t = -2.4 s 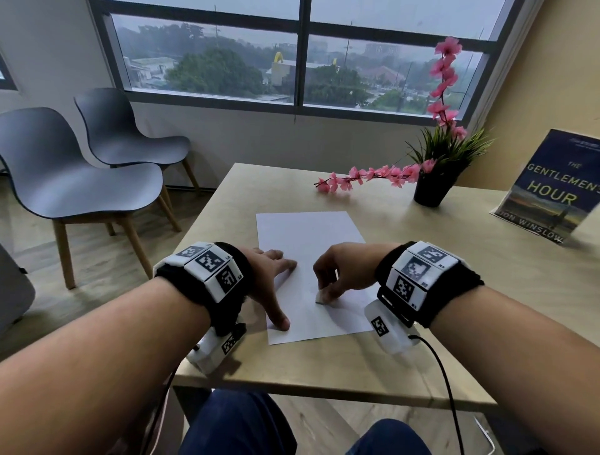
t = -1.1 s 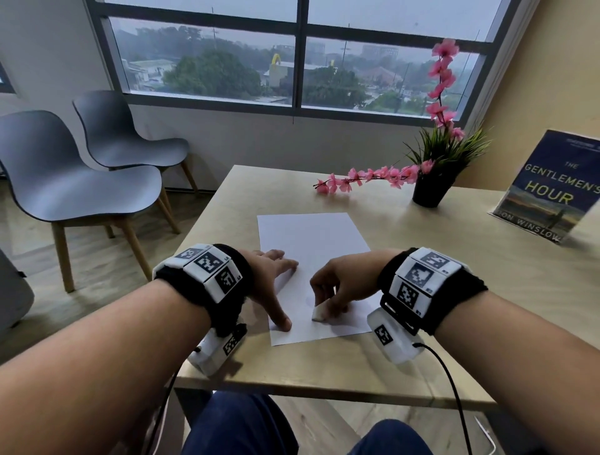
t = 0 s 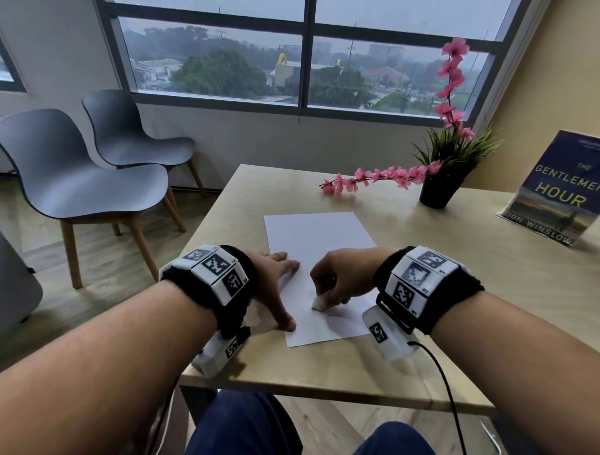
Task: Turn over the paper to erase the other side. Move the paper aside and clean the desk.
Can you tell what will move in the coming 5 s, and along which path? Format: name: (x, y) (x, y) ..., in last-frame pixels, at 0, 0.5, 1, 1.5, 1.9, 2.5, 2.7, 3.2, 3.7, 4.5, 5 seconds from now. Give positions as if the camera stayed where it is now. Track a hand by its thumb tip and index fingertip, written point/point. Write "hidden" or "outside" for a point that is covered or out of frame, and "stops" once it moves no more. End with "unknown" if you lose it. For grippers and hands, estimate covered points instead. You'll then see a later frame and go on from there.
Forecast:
white sheet of paper: (321, 272) (321, 272) (321, 272) (321, 272) (321, 272) (321, 272) (321, 272) (325, 278) (320, 276) (269, 232) (305, 150)
small white eraser: (318, 304) (314, 313) (306, 298) (306, 318) (300, 318) (294, 308) (308, 317) (340, 284) (330, 288) (327, 218) (353, 147)
left hand: (294, 327)/(297, 259) (294, 325)/(290, 254) (293, 325)/(290, 253) (292, 327)/(290, 254) (293, 328)/(292, 254) (292, 329)/(292, 254) (292, 328)/(289, 254) (300, 273)/(283, 247) (298, 236)/(282, 234) (229, 196)/(222, 182) (107, 208)/(93, 188)
right hand: (313, 308)/(325, 300) (309, 315)/(319, 306) (300, 302)/(311, 292) (304, 319)/(312, 311) (298, 317)/(307, 309) (292, 312)/(300, 302) (303, 320)/(309, 310) (336, 284)/(344, 277) (325, 290)/(329, 279) (321, 220)/(334, 219) (345, 153)/(360, 150)

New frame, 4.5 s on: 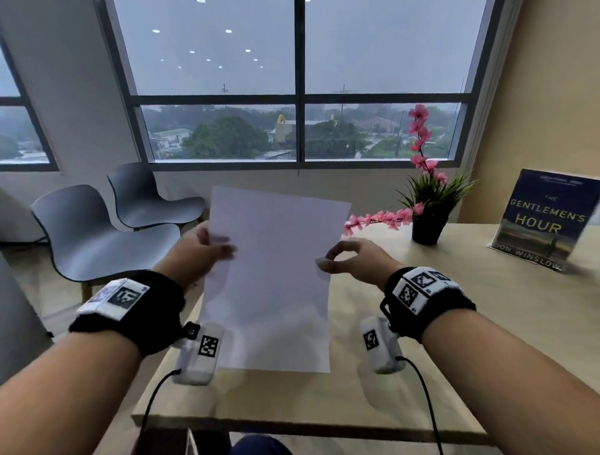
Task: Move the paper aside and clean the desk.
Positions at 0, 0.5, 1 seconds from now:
white sheet of paper: (272, 280) (296, 210) hidden
small white eraser: (322, 263) (333, 205) hidden
left hand: (236, 251)/(230, 240) (138, 269)/(129, 254) unknown
right hand: (316, 265)/(328, 263) (327, 210)/(338, 207) unknown

